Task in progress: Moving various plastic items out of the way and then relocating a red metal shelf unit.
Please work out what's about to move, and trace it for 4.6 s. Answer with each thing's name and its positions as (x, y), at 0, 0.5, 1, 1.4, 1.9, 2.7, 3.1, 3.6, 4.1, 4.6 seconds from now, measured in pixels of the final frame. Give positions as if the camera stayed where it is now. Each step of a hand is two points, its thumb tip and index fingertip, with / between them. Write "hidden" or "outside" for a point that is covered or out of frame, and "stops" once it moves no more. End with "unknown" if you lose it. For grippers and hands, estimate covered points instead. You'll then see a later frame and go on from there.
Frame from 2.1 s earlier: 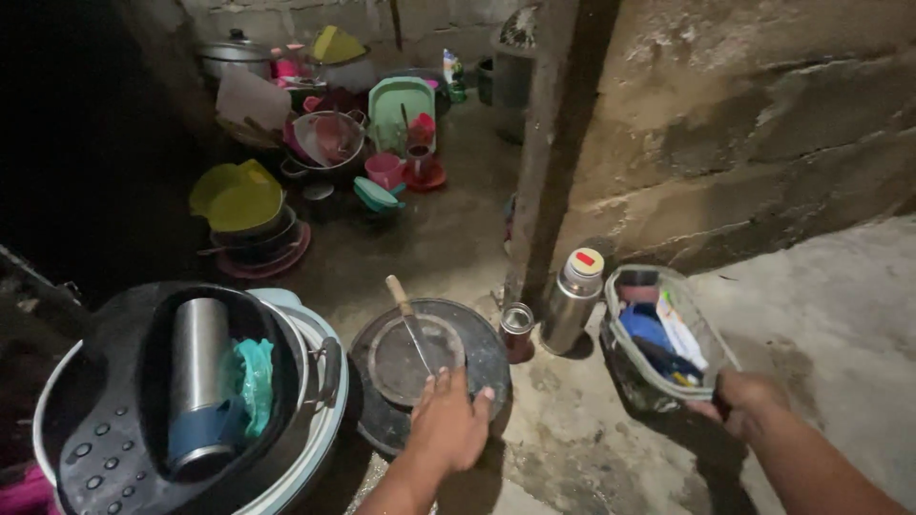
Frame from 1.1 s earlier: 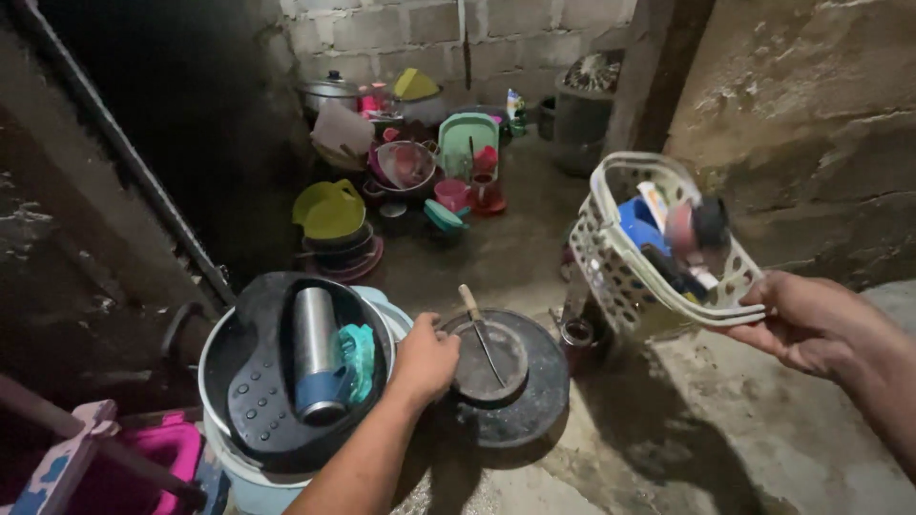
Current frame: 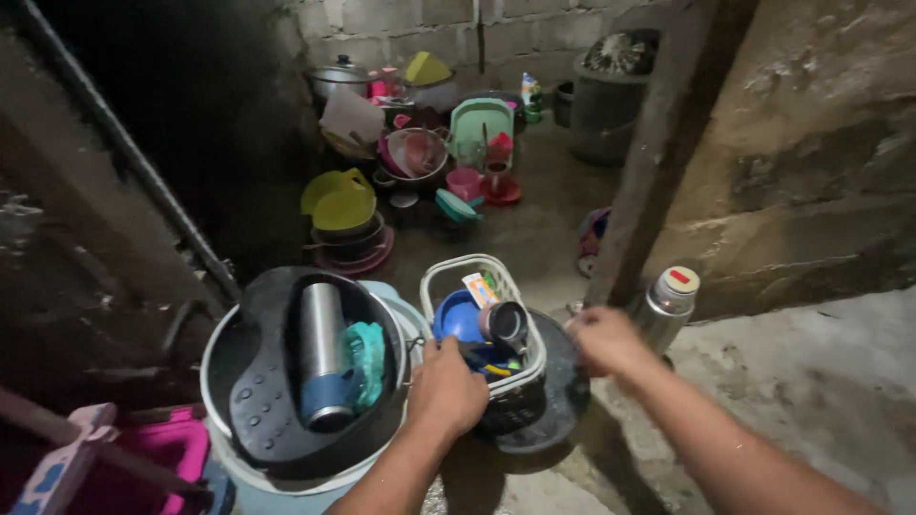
white plastic basket with toiletries: (482, 326) (481, 325) (473, 337) (460, 333) (460, 320) (426, 299) stops
steel thermos with cream and red stopper: (663, 313) (648, 326) (580, 261) (536, 282) (542, 280) (494, 273) stops
green and yellow plastic sack: hidden hidden hidden hidden hidden outside outside (795, 461) (683, 301) (220, 255)
left hand: (472, 375)/(450, 343) (481, 374)/(450, 324) (475, 364)/(451, 307) (471, 358)/(449, 302) (485, 360)/(469, 303) (656, 478)/(686, 415) (676, 502)/(700, 456) (657, 441)/(668, 375) (440, 238)/(419, 159) (61, 244)/(3, 166)
right hand: (576, 321)/(578, 318) (645, 315)/(673, 279) (581, 221)/(612, 187) (527, 258)/(547, 230) (548, 283)/(557, 236) outside outside (883, 395)/(882, 375) (783, 129)/(781, 124) (429, 169)/(447, 165)

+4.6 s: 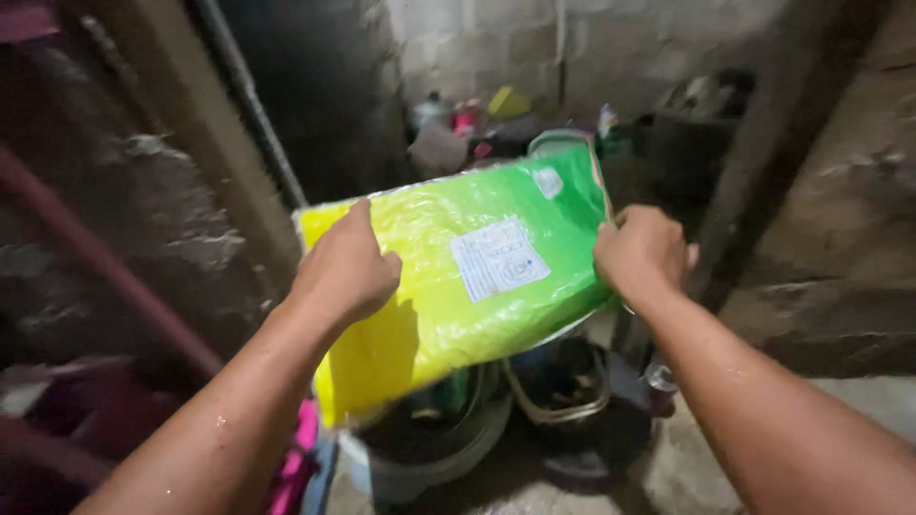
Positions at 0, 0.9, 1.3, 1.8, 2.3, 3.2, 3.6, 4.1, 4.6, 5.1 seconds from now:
green and yellow plastic sack: (458, 275) (424, 389) stops
left hand: (387, 258)/(359, 207) (50, 199)/(110, 171) unknown
right hand: (600, 230)/(612, 227) (134, 135)/(115, 222) unknown

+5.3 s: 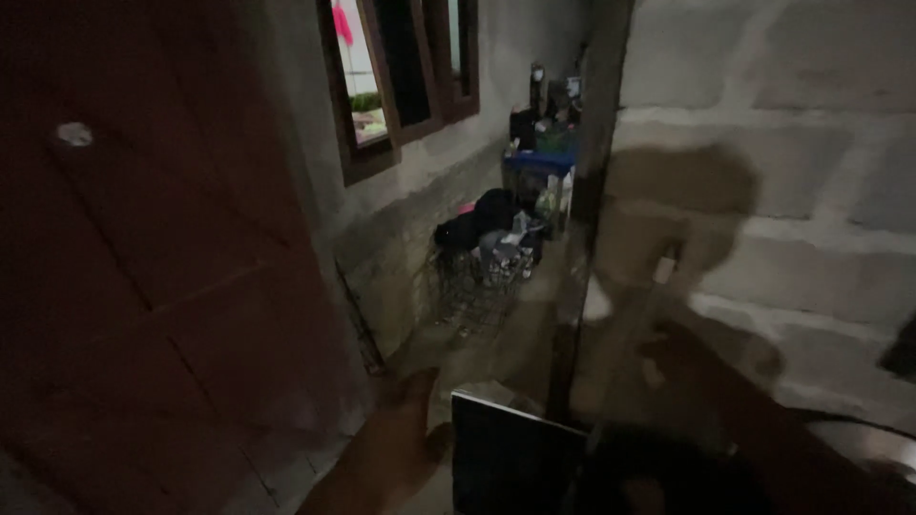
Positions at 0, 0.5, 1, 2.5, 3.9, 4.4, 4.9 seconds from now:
green broom with gray handle: (637, 351) (637, 351) (541, 357) hidden hidden hidden hidden
left hand: (447, 429)/(429, 372) (470, 438)/(447, 389) (427, 444)/(396, 390) unknown
right hand: (644, 361)/(633, 348) (607, 323)/(610, 315) (531, 305)/(542, 296) unknown

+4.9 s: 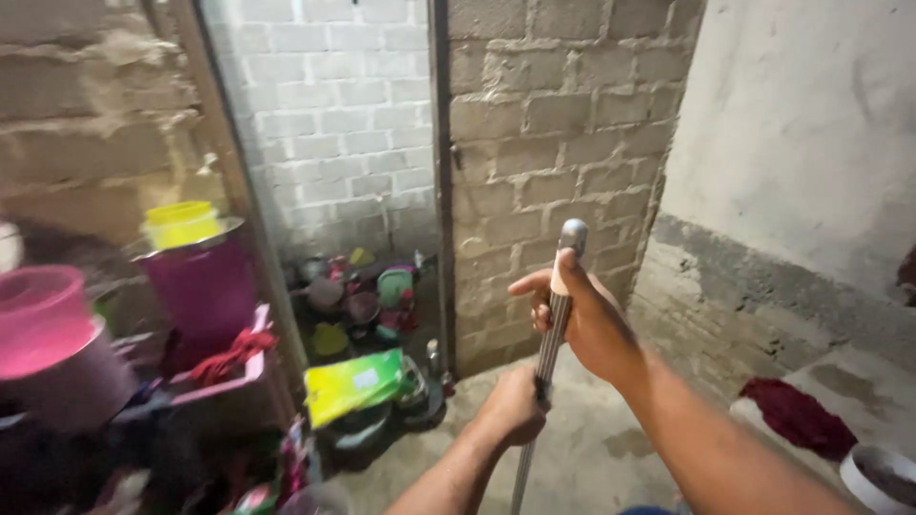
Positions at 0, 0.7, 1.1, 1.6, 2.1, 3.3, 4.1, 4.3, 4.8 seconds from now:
green broom with gray handle: (545, 375) (665, 231) (694, 208) (763, 204) (779, 243) (811, 236) (789, 254) (791, 243) (788, 240)
left hand: (544, 403)/(541, 393) (666, 267)/(667, 260) (711, 243)/(703, 244) (769, 245)/(769, 246) (790, 279)/(792, 282) (812, 280)/(805, 284) (793, 290)/(795, 295) (791, 278)/(793, 285) (795, 275)/(792, 283)
right hand: (576, 254)/(519, 292) (730, 110)/(681, 146) (725, 125)/(706, 146) (769, 150)/(764, 162) (786, 194)/(781, 206) (818, 177)/(809, 188) (801, 204)/(798, 214) (809, 192)/(801, 200) (808, 190)/(800, 196)

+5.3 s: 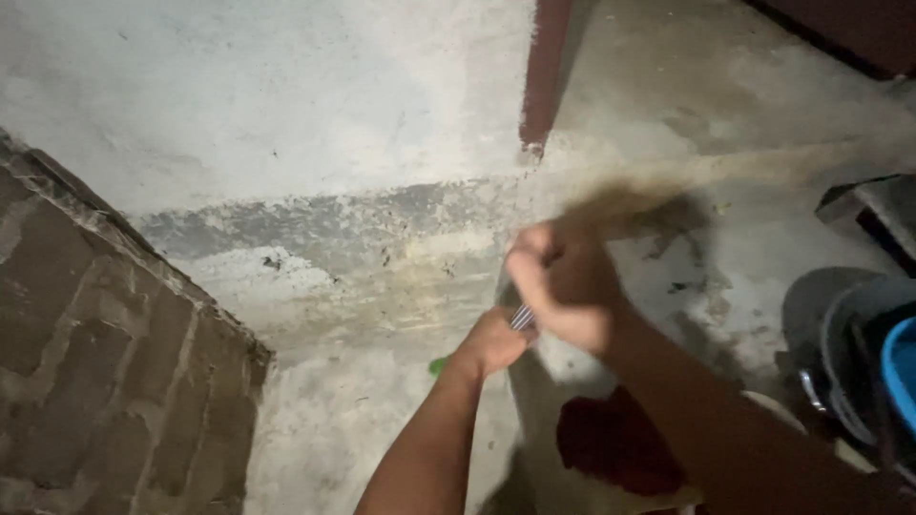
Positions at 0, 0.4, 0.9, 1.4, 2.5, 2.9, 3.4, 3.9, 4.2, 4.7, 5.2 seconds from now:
green broom with gray handle: (522, 318) (527, 311) (531, 323) (534, 319) (510, 310) (550, 298) (559, 307) (551, 312) (541, 335) (519, 351) (498, 294)
left hand: (535, 338)/(534, 333) (537, 327)/(525, 336) (537, 326)/(536, 330) (546, 319)/(544, 320) (552, 310)/(556, 291) (551, 325)/(542, 327) (556, 331)/(550, 333) (547, 334)/(547, 331) (556, 349)/(559, 335) (544, 353)/(543, 340) (526, 299)/(520, 298)
right hand: (520, 259)/(528, 291) (532, 224)/(537, 255) (531, 269)/(548, 302) (528, 285)/(543, 309) (513, 256)/(547, 291) (561, 213)/(564, 246) (560, 222)/(570, 254) (559, 249)/(567, 281) (552, 255)/(563, 286) (509, 262)/(522, 295) (488, 214)/(504, 262)

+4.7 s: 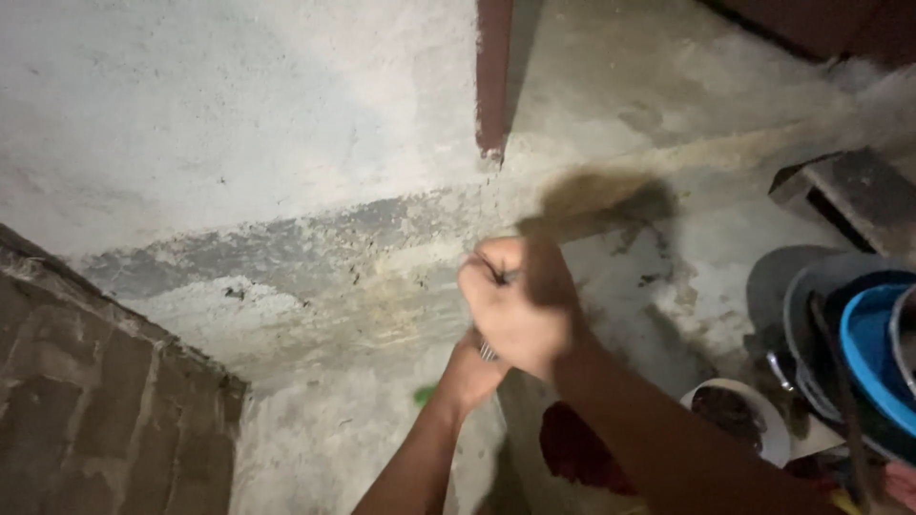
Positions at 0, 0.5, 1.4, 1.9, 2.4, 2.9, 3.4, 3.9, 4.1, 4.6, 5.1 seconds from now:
green broom with gray handle: (488, 351) (461, 295) (435, 346) (422, 329) (373, 344) (368, 329) (337, 360) (293, 380) (269, 379) (187, 346) (180, 406)
left hand: (516, 346)/(515, 333) (492, 294)/(488, 293) (459, 321)/(464, 303) (452, 338)/(441, 355) (424, 340)/(422, 317) (412, 341)/(405, 356) (381, 353)/(383, 346) (341, 327)/(339, 322) (326, 357)/(323, 365) (281, 344)/(282, 344) (259, 387)/(255, 401)
right hand: (462, 265)/(480, 298) (435, 218)/(456, 266) (378, 247)/(388, 272) (351, 153)/(367, 207) (328, 292)/(350, 311) (264, 150)/(295, 205) (248, 274)/(279, 312) (180, 282)/(198, 319) (134, 277)/(155, 306) (59, 353)/(110, 385) outside

